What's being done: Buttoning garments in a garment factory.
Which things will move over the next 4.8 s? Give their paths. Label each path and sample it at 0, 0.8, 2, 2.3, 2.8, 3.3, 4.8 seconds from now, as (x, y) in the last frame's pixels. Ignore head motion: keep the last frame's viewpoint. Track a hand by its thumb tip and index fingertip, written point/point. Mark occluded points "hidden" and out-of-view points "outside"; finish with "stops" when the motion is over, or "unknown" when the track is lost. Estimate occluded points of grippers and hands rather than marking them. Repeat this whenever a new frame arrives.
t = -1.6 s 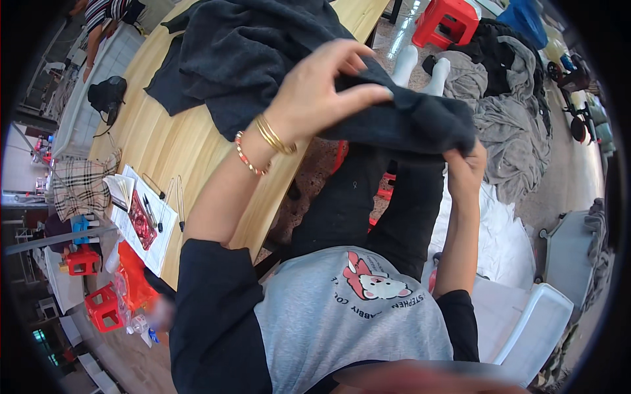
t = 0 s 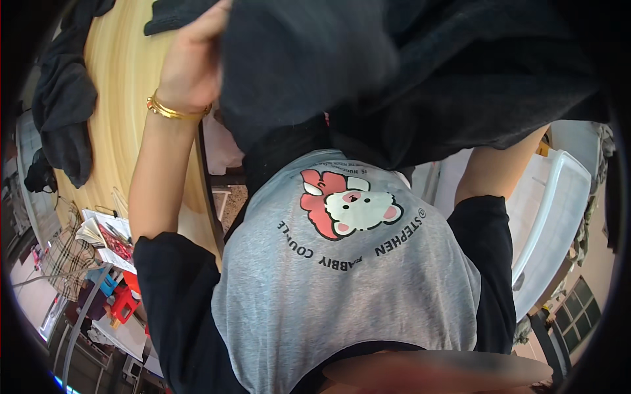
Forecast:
dark grey buttoned cardigan: (375, 74) (349, 59) (336, 62) (361, 63) (361, 46) (355, 31) (343, 35)
left hand: (245, 25)/(280, 11) (262, 61)/(258, 56) unknown
right hand: (508, 29)/(500, 42) (416, 22)/(417, 13) (394, 59)/(394, 48) (390, 64)/(387, 49) (389, 109)/(375, 91) (392, 82)/(378, 60) (373, 68)/(374, 47)

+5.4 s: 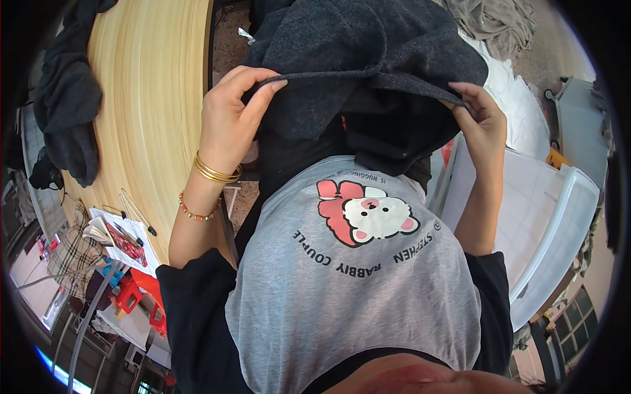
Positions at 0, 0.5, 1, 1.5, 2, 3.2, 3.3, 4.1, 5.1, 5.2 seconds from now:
dark grey buttoned cardigan: (360, 64) (389, 73) (378, 62) (357, 56) (348, 57) (378, 63) (376, 62) (373, 79) (358, 52) (355, 71)
left hand: (279, 87)/(276, 80) (325, 61)/(329, 39) (365, 111)/(367, 60) (366, 97)/(357, 64) (357, 99)/(364, 75) (366, 7)/(363, 3) (360, 9)/(357, 4) (258, 81)/(263, 76) (302, 60)/(297, 51) (344, 58)/(317, 39)
right hand: (455, 103)/(451, 82) (446, 136)/(447, 112) (403, 97)/(399, 86) (388, 91)/(382, 75) (398, 97)/(371, 66) (368, 88)/(391, 77) (371, 83)/(391, 74) (454, 100)/(428, 72) (520, 97)/(516, 78) (492, 105)/(481, 89)

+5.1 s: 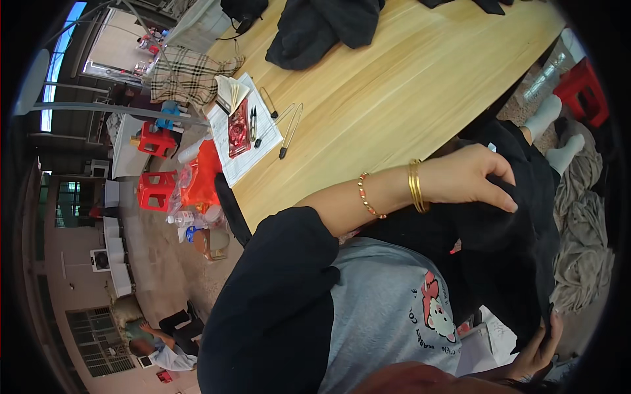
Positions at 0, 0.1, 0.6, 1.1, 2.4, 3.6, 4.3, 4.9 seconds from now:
dark grey buttoned cardigan: (513, 227) (509, 237) (495, 189) (491, 182) (524, 227) (529, 225) (539, 236) (531, 232)
left hand: (510, 212)/(507, 202) (522, 232)/(520, 210) (523, 266)/(523, 249) (508, 256)/(515, 236) (506, 211)/(512, 206) (491, 272)/(492, 266) (489, 258)/(505, 241) (478, 252)/(492, 242)
right hand: (547, 324)/(556, 312) (535, 313)/(540, 299) (529, 282)/(532, 268) (526, 259)/(530, 246) (501, 266)/(506, 258) (480, 293)/(486, 282) (495, 265)/(508, 257) (486, 265)/(502, 252)

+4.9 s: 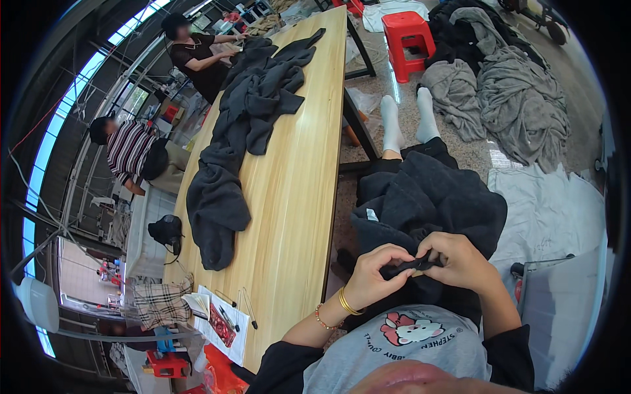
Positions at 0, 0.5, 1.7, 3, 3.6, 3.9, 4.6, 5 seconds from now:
dark grey buttoned cardigan: (429, 217) (432, 219) (437, 240) (503, 296) hidden hidden hidden hidden
dark grey knit cardigan: (219, 192) (219, 192) (219, 192) (219, 192) (219, 192) (219, 192) (217, 208) (289, 215)
left hand: (409, 273)/(410, 258) (412, 263)/(411, 257) (435, 232)/(449, 215) (422, 245)/(423, 214) (418, 243)/(418, 211) (404, 238)/(400, 202) (245, 193)/(230, 190) (333, 158)/(324, 143)
right hand: (423, 272)/(421, 255) (427, 269)/(430, 259) (432, 268)/(423, 230) (517, 288)/(513, 294) (458, 43)/(435, 30) (425, 181)/(420, 177) (425, 198)/(421, 196) (430, 195)/(418, 193)

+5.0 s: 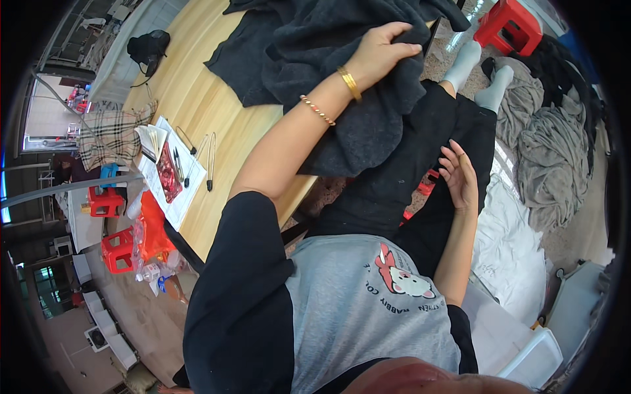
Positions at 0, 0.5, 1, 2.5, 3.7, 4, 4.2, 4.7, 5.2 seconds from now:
dark grey knit cardigan: (335, 69) (359, 106) (403, 128) (408, 177) (402, 149) (401, 148) (402, 146) (402, 143) (401, 134)
large metal safety pin with black head: (211, 161) (211, 161) (211, 161) (211, 161) (193, 167) (189, 172) (175, 156) (184, 135) hidden
large metal safety pin with black head: (196, 163) (196, 163) (196, 163) (196, 163) (188, 169) (185, 170) (173, 156) (182, 135) hidden
left hand: (418, 47)/(414, 27) (350, 56)/(332, 26) (478, 170)/(480, 136) (377, 92)/(376, 87) (197, 162)/(188, 163) (193, 161)/(188, 163) (182, 143)/(180, 146) (189, 130)/(179, 140) (173, 134)/(173, 134)
right hand: (465, 155)/(452, 142) (455, 158)/(436, 134) (466, 180)/(462, 160) (512, 218)/(506, 209) (509, 207)/(504, 200) (508, 206)/(504, 200) (508, 206)/(504, 201) (506, 203)/(503, 200) (507, 201)/(505, 199)

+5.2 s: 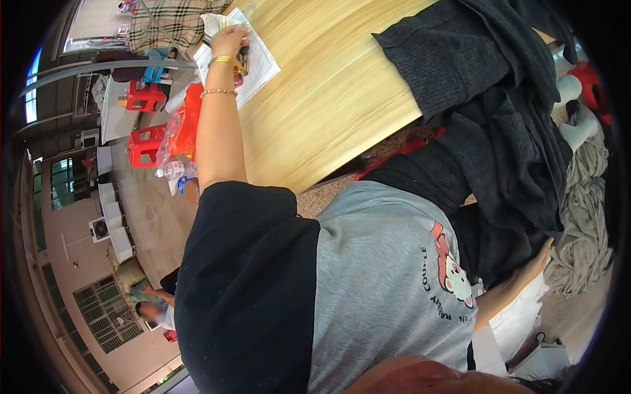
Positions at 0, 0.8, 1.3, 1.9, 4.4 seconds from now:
dark grey knit cardigan: (498, 118) (499, 121) (503, 140) (512, 157) (535, 202)
small paper booklet: (217, 27) (210, 36) (226, 16) (270, 26) (270, 26)
left hand: (245, 29)/(245, 29) (207, 54)/(208, 51) (217, 29)/(211, 22) (526, 110)/(536, 110) (523, 119)/(529, 109)
right hand: (552, 239)/(548, 236) (551, 241)/(545, 235) (552, 249)/(545, 231) (537, 232)/(551, 232) unknown

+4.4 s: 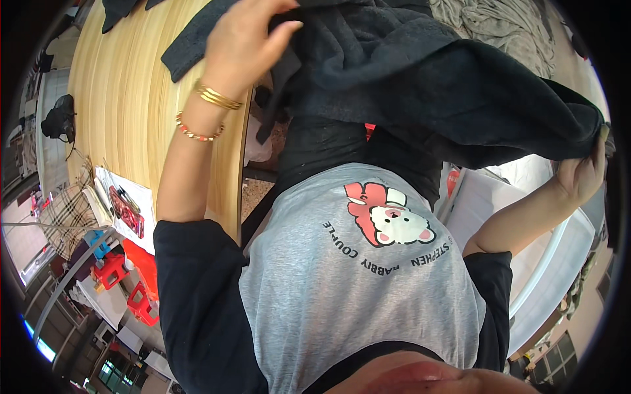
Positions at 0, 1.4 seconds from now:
dark grey knit cardigan: (404, 74) (382, 69)
left hand: (309, 31)/(305, 18) outside
right hand: (601, 138)/(594, 118) (423, 118)/(420, 106)

